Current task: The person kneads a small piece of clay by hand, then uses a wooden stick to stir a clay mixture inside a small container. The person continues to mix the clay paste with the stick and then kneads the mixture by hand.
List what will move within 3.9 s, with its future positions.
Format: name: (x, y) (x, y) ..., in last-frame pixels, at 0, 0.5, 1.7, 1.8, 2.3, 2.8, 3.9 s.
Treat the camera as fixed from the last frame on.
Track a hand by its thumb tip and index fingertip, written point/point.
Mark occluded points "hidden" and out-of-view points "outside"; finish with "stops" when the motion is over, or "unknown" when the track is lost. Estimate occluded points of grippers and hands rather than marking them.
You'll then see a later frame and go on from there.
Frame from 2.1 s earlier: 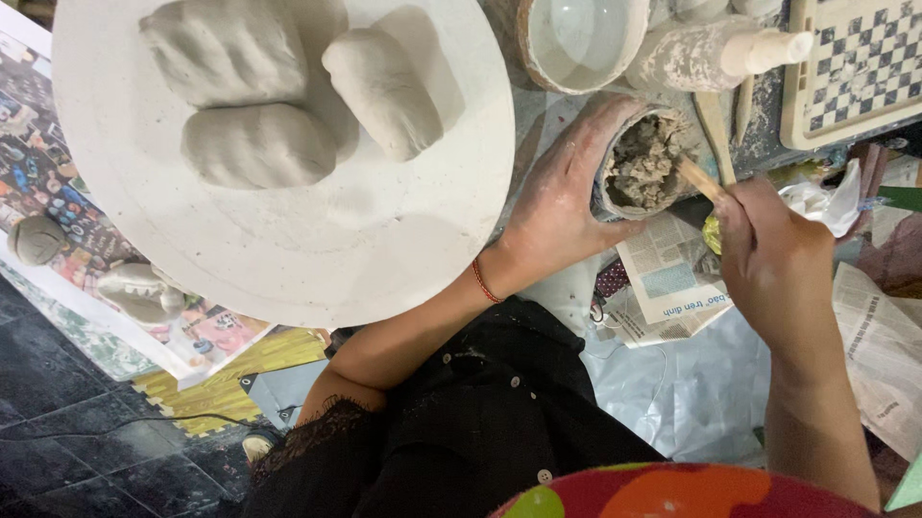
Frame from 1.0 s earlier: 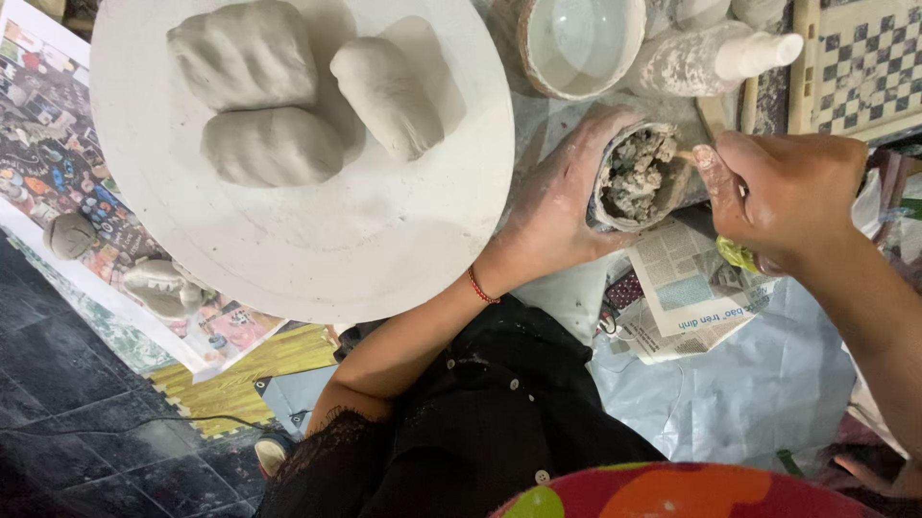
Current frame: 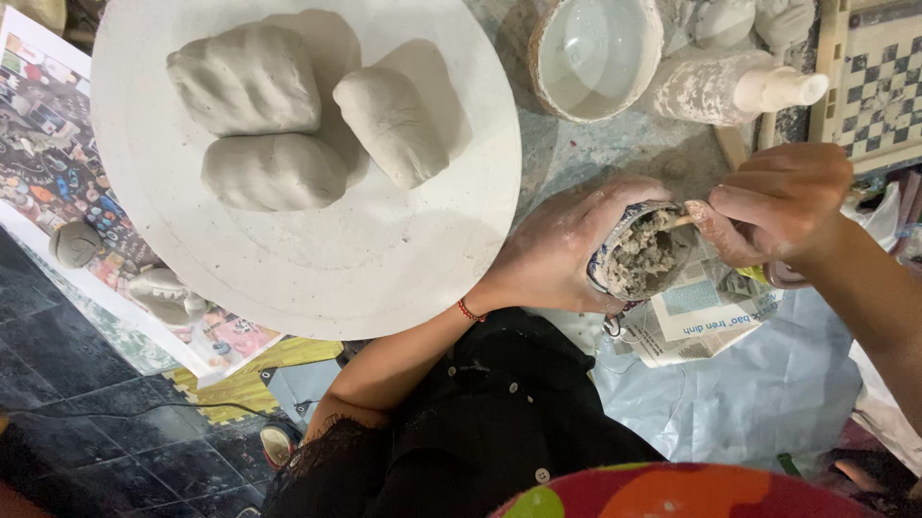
small clay-smeared cup: (638, 252) (636, 251) (626, 198) stops
wooden stirring stick: (681, 222) (700, 221) (698, 227) (709, 237) (709, 237) (709, 237) (696, 217)
lump of wet clay paste: (640, 253) (655, 254) (631, 196) (633, 203) (633, 203) (633, 203) (629, 193)
small bit of clay: hidden hidden (483, 307) (483, 305) (492, 302) (671, 194) hidden
left hand: (627, 314)/(662, 190) (639, 319)/(667, 194) (637, 262)/(625, 129) (641, 261)/(626, 132) (634, 260)/(620, 144) (647, 255)/(622, 140) (639, 230)/(617, 146)
right hand: (704, 195)/(733, 207) (707, 197)/(720, 208) (704, 222)/(726, 209) (675, 262)/(715, 232) (489, 311)/(512, 299) (668, 244)/(689, 225) (717, 224)/(745, 208)

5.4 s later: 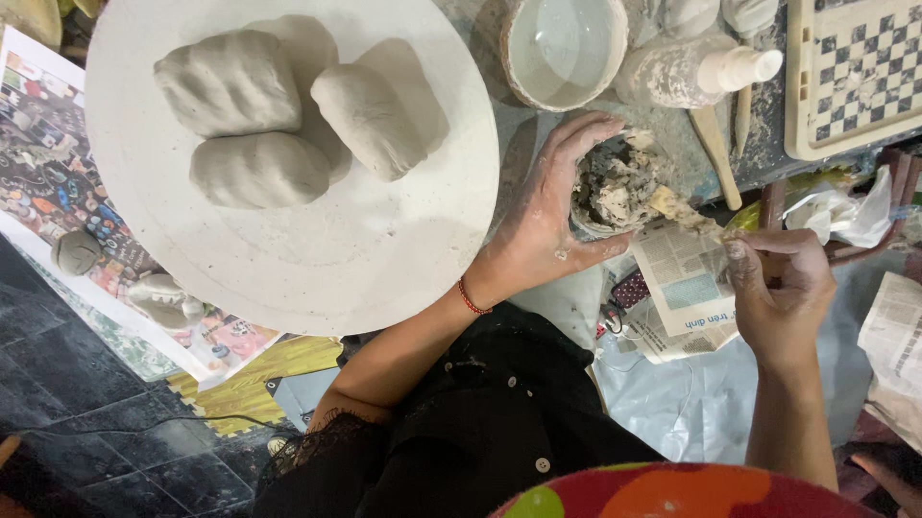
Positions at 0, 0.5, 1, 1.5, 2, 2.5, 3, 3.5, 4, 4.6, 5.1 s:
small clay-smeared cup: (621, 184) (617, 185) (626, 187) (623, 183) (619, 187) (618, 189) (618, 188) (629, 199) (631, 203) (635, 207) (638, 203)
wooden stirring stick: (697, 223) (743, 232) (645, 191) (687, 222) (729, 246) (654, 216) (697, 237) (776, 215) (695, 192) (682, 193) (674, 189)
lump of wet clay paste: (619, 184) (620, 182) (621, 191) (624, 184) (620, 186) (619, 188) (630, 202) (630, 202) (630, 202) (637, 218) (634, 217)
left hand: (631, 241)/(616, 122) (632, 236)/(607, 120) (634, 242)/(611, 130) (636, 240)/(613, 128) (636, 241)/(607, 123) (635, 245)/(607, 124) (634, 240)/(606, 123) (635, 259)/(633, 137) (632, 259)/(639, 143) (632, 256)/(654, 150) (635, 263)/(644, 148)
right hand: (735, 247)/(747, 249) (778, 252)/(793, 244) (678, 210)/(669, 218) (707, 233)/(706, 241) (755, 272)/(760, 268) (678, 241)/(690, 235) (720, 261)/(715, 262) (821, 260)/(825, 248) (757, 245)/(727, 213) (770, 261)/(715, 213) (759, 263)/(718, 219)

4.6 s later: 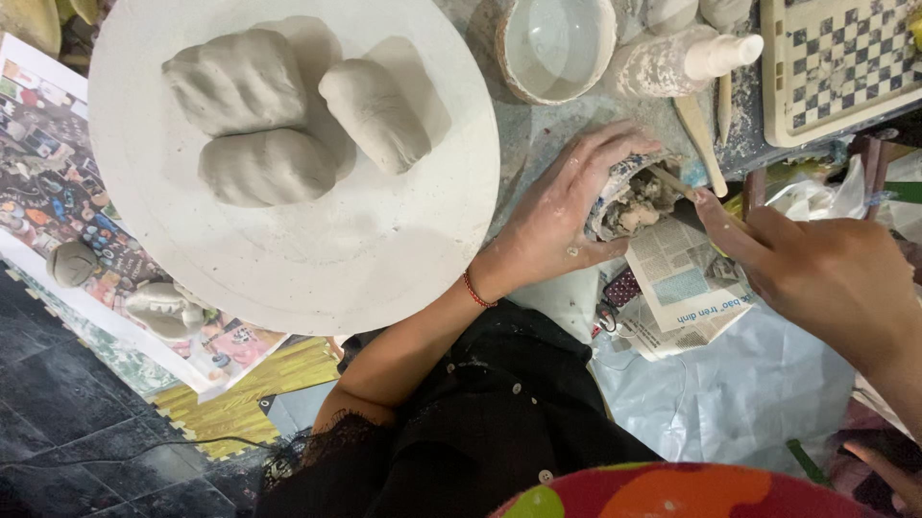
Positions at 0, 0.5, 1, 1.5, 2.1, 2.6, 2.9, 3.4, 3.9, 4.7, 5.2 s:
small clay-smeared cup: (634, 197) (637, 194) (631, 191) (634, 188) (630, 189) (631, 187) (627, 186) (612, 196) (654, 190) stops
wooden stirring stick: (677, 184) (669, 180) (685, 192) (685, 197) (671, 226) (660, 236) (655, 241) (685, 247) (714, 223) (674, 159) (660, 162)
lump of wet clay paste: (638, 203) (636, 200) (633, 203) (637, 198) (630, 202) (630, 193) (633, 192) (669, 201) (706, 190) (655, 165) (681, 159)
left hand: (631, 246)/(651, 141) (634, 252)/(641, 140) (637, 250)/(631, 128) (641, 248)/(635, 128) (633, 257)/(635, 130) (639, 250)/(634, 131) (640, 244)/(626, 127) (623, 251)/(615, 136) (631, 262)/(579, 146) (593, 8)/(617, 47) outside/(641, 92)
right hand: (762, 249)/(708, 204) (752, 251)/(711, 209) (707, 217)/(693, 193) (705, 224)/(725, 215) (685, 251)/(681, 239) (675, 238)/(655, 257) (667, 236)/(651, 252) (682, 242)/(664, 259) (719, 212)/(704, 246) (681, 215)/(697, 201) (664, 198)/(679, 190)

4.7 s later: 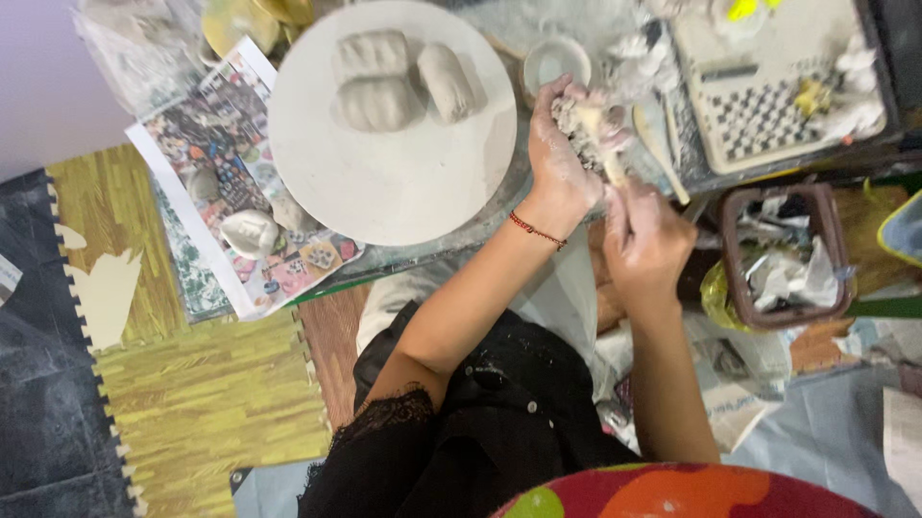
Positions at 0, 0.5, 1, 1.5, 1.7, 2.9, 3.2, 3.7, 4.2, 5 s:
wooden stirring stick: (609, 158) (605, 169) (596, 188) (599, 163) (620, 147) (571, 178) (568, 180) (630, 177) (673, 182) (673, 182)
lump of wet clay paste: (582, 127) (590, 112) (585, 119) (587, 111) (601, 86) (559, 133) (550, 128) (509, 116) (539, 91) (642, 85)
left hand: (562, 82)/(575, 100) (560, 64)/(582, 109) (533, 48)/(591, 69) (536, 48)/(598, 76) (539, 58)/(597, 4) (540, 83)/(546, 115) (531, 79)/(537, 112) (490, 52)/(505, 108) (456, 67)/(544, 44) (534, 111)/(553, 2)
right hand: (617, 195)/(625, 183) (610, 192)/(618, 186) (599, 195)/(610, 187) (609, 193)/(619, 181) (629, 194)/(640, 182) (588, 230)/(598, 214) (587, 238)/(598, 222) (644, 204)/(656, 197) (619, 154)/(647, 119) (689, 54)/outside

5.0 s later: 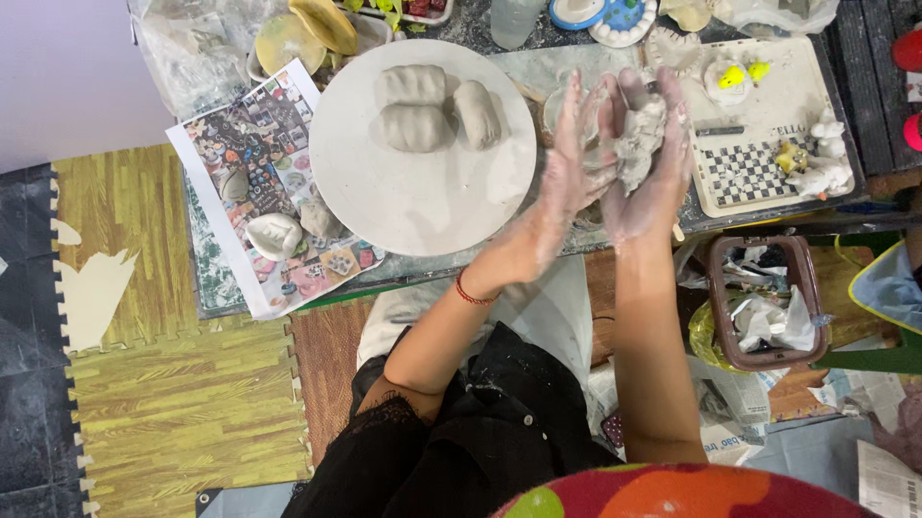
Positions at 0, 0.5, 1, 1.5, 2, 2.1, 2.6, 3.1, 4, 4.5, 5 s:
lump of wet clay paste: (640, 141) (629, 150) (652, 168) (645, 206) (621, 213) (624, 209) (675, 226) (670, 226) (568, 195) (595, 227) (639, 185)
left hand: (551, 147)/(565, 66) (560, 146)/(561, 93) (505, 118)/(526, 60) (503, 108)/(549, 63) (507, 109)/(555, 63) (506, 109)/(563, 64) (514, 141)/(592, 82) (526, 139)/(605, 89) (558, 133)/(575, 182) (578, 166)/(601, 173) (574, 230)/(582, 104)
right hand: (680, 115)/(667, 70) (696, 124)/(646, 101) (731, 145)/(660, 93) (678, 182)/(664, 149) (628, 200)/(629, 143) (635, 201)/(637, 140) (791, 228)/(713, 187) (751, 187)/(668, 228) (660, 226)/(643, 134) (626, 234)/(593, 165) (693, 183)/(642, 152)

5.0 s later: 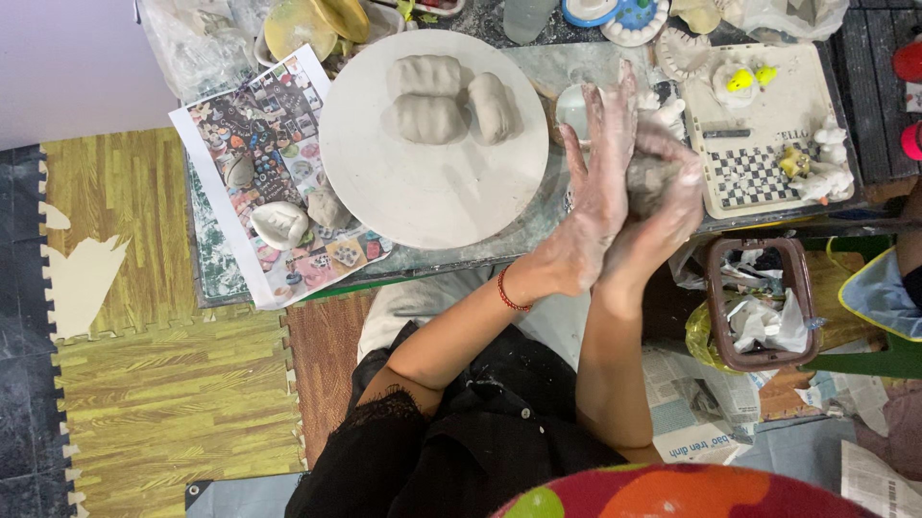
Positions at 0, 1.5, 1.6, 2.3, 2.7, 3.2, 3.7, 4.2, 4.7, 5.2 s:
lump of wet clay paste: (650, 183) (579, 206) (586, 207) (686, 205) (656, 210) (563, 191) (579, 202) (642, 156) (740, 184) (703, 233)
left hand: (589, 226)/(599, 98) (559, 122)/(563, 193) (561, 134)/(574, 182) (593, 224)/(593, 110) (591, 135)/(662, 122) (535, 112)/(559, 175) (517, 118)/(558, 198) (612, 144)/(618, 66) (558, 128)/(606, 72) (586, 137)/(635, 98)
right hand: (706, 183)/(653, 150) (678, 228)/(648, 179) (672, 223)/(652, 165) (701, 182)/(761, 164) (662, 207)/(676, 163) (644, 244)/(631, 188) (659, 231)/(661, 177) (695, 224)/(768, 167) (791, 154)/(782, 148) (675, 221)/(698, 183)

